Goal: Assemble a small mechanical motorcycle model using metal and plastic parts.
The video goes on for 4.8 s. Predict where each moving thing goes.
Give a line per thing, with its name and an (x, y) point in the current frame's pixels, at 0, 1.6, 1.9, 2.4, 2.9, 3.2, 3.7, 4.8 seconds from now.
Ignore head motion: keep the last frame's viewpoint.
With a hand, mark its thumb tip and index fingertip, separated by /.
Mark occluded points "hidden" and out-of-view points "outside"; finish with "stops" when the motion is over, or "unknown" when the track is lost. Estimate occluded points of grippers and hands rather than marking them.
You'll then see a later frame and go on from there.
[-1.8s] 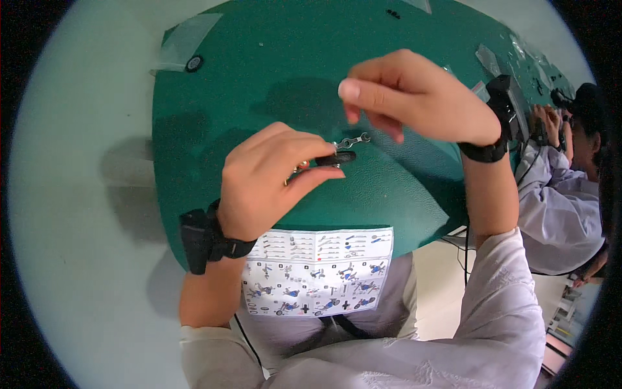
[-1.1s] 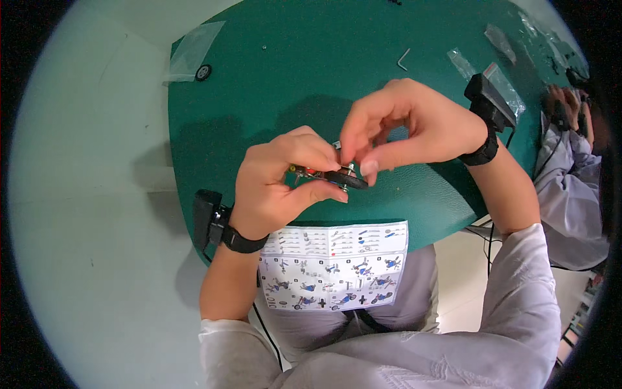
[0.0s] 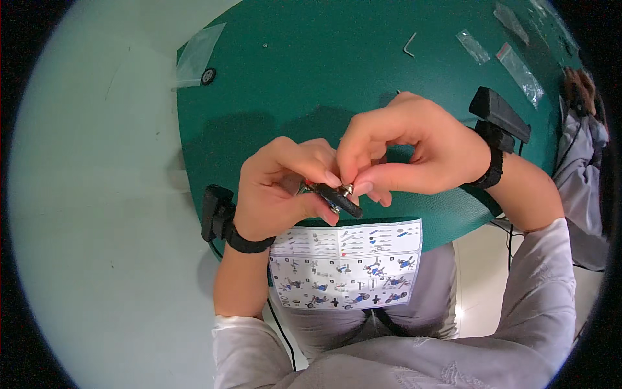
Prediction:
small metal motorcycle model: (323, 192) (313, 159) (314, 159) (333, 165) (321, 155) (325, 160) (327, 161) (324, 173)
small flat silver wrench: (356, 135) (356, 135) (356, 135) (348, 121) (333, 137) (335, 141) (339, 145) (345, 162)
left hand: (339, 222)/(326, 180) (344, 191)/(324, 157) (328, 167)/(320, 149) (341, 174)/(336, 156) (330, 171)/(322, 148) (337, 179)/(328, 153) (337, 180)/(331, 153) (355, 190)/(341, 155)
right hand: (361, 192)/(356, 184) (375, 44)/(389, 66) (393, 112)/(387, 93) (379, 125)/(375, 116) (366, 141)/(364, 130) (367, 146)/(365, 136) (364, 148)/(361, 141) (360, 158)/(360, 149)

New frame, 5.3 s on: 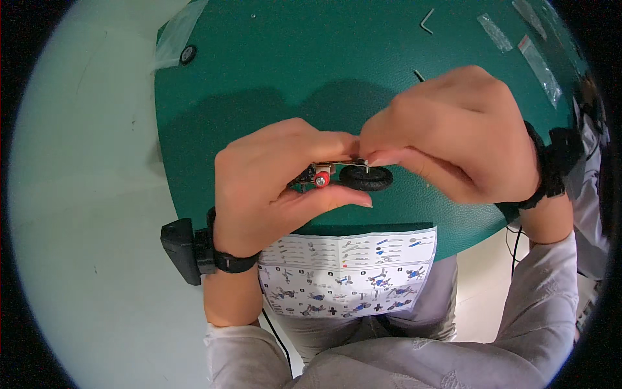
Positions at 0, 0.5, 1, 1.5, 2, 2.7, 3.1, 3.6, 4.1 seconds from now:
small metal motorcycle model: (328, 177) (332, 176) (319, 157) (321, 146) (328, 155) (345, 157) (356, 149) (324, 119) (325, 124)
small flat silver wrench: (354, 161) (353, 161) (357, 119) (317, 93) (332, 98) (343, 98) (330, 73) (317, 62) (318, 64)
L-shaped hex key: (426, 20) (426, 20) (429, 20) (433, 19) (417, 8) (354, 101) (351, 94) (348, 94) (353, 96)
left hand: (367, 204)/(353, 152) (367, 204)/(357, 147) (358, 182)/(345, 132) (314, 109)/(323, 92) (328, 116)/(343, 97) (347, 116)/(356, 98) (350, 112)/(346, 88) (338, 113)/(320, 78) (337, 116)/(311, 77)
right hand: (382, 166)/(380, 149) (382, 180)/(378, 157) (395, 98)/(385, 82) (439, 36)/(443, 28) (421, 2)/outside (375, 99)/(373, 91) (395, 105)/(364, 93) (385, 111)/(360, 90) (382, 113)/(364, 96)

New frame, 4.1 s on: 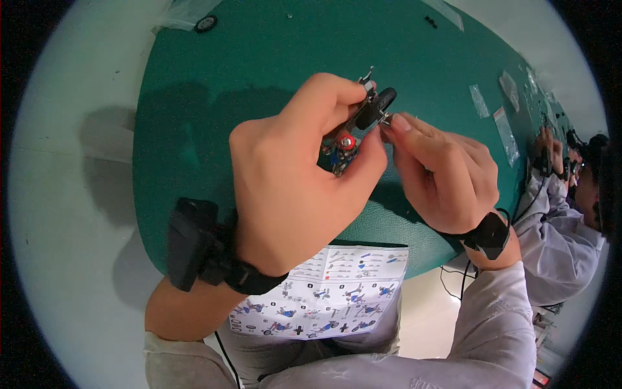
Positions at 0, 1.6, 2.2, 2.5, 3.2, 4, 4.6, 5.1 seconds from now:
small metal motorcycle model: (352, 136) (358, 141) (360, 145) (381, 122) (344, 132) (340, 134) (367, 134) (362, 124)
small flat silver wrench: (368, 86) (373, 89) (386, 109) (393, 106) (365, 97) (355, 103) (369, 127) (398, 174)
L-shaped hex key: (387, 120) (397, 126) (389, 138) (397, 163) (394, 150) (395, 119) hidden hidden
left hand: (360, 133)/(358, 93) (366, 138)/(357, 100) (363, 137)/(369, 99) (363, 130)/(377, 99) (352, 129)/(357, 92) (350, 127)/(358, 86) (348, 131)/(364, 90) (359, 160)/(393, 141)
right hand: (394, 141)/(397, 121) (385, 142)/(416, 120) (398, 126)/(417, 87) (406, 113)/(382, 104) (379, 149)/(394, 129) (377, 146)/(411, 101) (378, 126)/(361, 177) (383, 138)/(379, 182)

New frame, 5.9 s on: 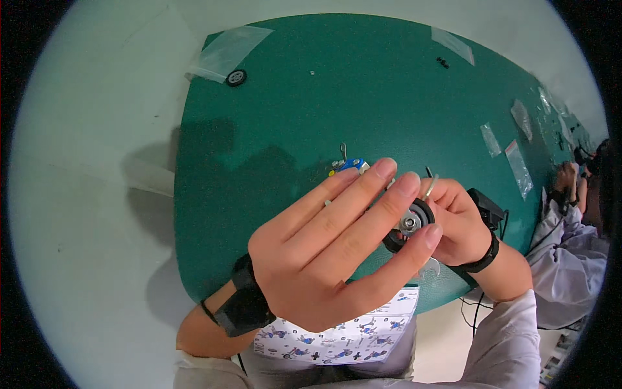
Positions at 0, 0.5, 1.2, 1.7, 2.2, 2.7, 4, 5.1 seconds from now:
small metal motorcycle model: (379, 196) (389, 203) (374, 212) (372, 204) (374, 188) (389, 212) (380, 207) (386, 211)
small flat silver wrench: (420, 256) (428, 266) (409, 223) (398, 216) (389, 211) (389, 182) (378, 174) (357, 151)
L-shaped hex key: (431, 187) hidden hidden hidden (424, 245) (428, 162) (402, 166) (409, 160)
left hand: (407, 243)/(423, 227) (413, 256)/(431, 238) (397, 258)/(421, 244) (386, 249)/(414, 233) (383, 234)/(405, 210) (370, 202)/(388, 171) (351, 187)/(365, 152) (325, 160)/(343, 141)
right hand: (429, 203)/(398, 209) (410, 227)/(377, 193) (405, 236)/(387, 222) (404, 226)/(385, 218) (416, 239)/(398, 218) (429, 171)/(411, 195) (402, 184)/(372, 148) (411, 187)/(376, 154)

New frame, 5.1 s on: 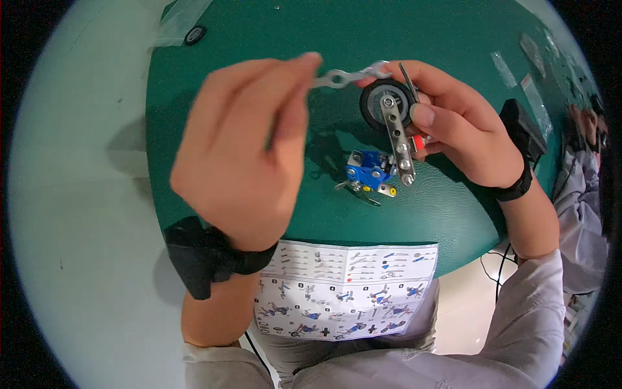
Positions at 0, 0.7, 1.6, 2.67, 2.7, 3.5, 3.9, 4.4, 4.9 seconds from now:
small metal motorcycle model: (387, 151) (377, 138) (391, 131) (375, 117) (375, 117) (378, 133) (376, 131) (368, 123) (357, 111)
small flat silver wrench: (337, 79) (284, 89) stops
left hand: (295, 94)/(311, 64) (362, 119)/(370, 102) (378, 149)/(373, 108) (361, 135)/(367, 67) (361, 134)/(366, 67) (362, 138)/(349, 106) (362, 138)/(344, 111) (369, 129)/(356, 112) (359, 124)/(358, 96)
right hand: (415, 116)/(366, 82) (408, 102)/(382, 54) (422, 132)/(417, 110) (402, 127)/(406, 103) (402, 127)/(405, 103) (405, 151)/(412, 132) (404, 146)/(416, 130) (405, 127)/(411, 104) (396, 114)/(401, 94)

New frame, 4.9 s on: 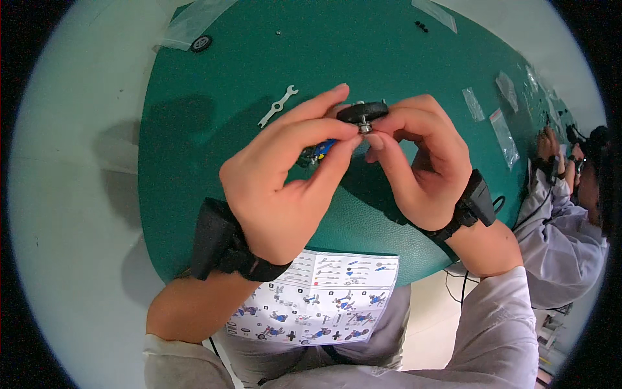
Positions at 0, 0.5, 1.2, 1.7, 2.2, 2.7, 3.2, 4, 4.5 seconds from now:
small metal motorcycle model: (340, 134) (353, 144) (356, 173) (345, 159) (342, 150) (330, 146) (321, 156) (318, 140) (310, 124)
left hand: (340, 145)/(343, 122) (336, 144)/(336, 114) (350, 158)/(351, 142) (366, 194)/(361, 128) (350, 167)/(353, 122) (336, 175)/(348, 132) (326, 175)/(328, 113) (328, 158)/(340, 119) (294, 144)/(292, 118)
right hand: (373, 141)/(379, 124) (390, 147)/(396, 89) (383, 173)/(392, 121) (383, 175)/(399, 136) (386, 174)/(400, 158) (371, 188)/(384, 162) (386, 219)/(390, 191) (359, 152)/(363, 138) (367, 138)/(375, 124)

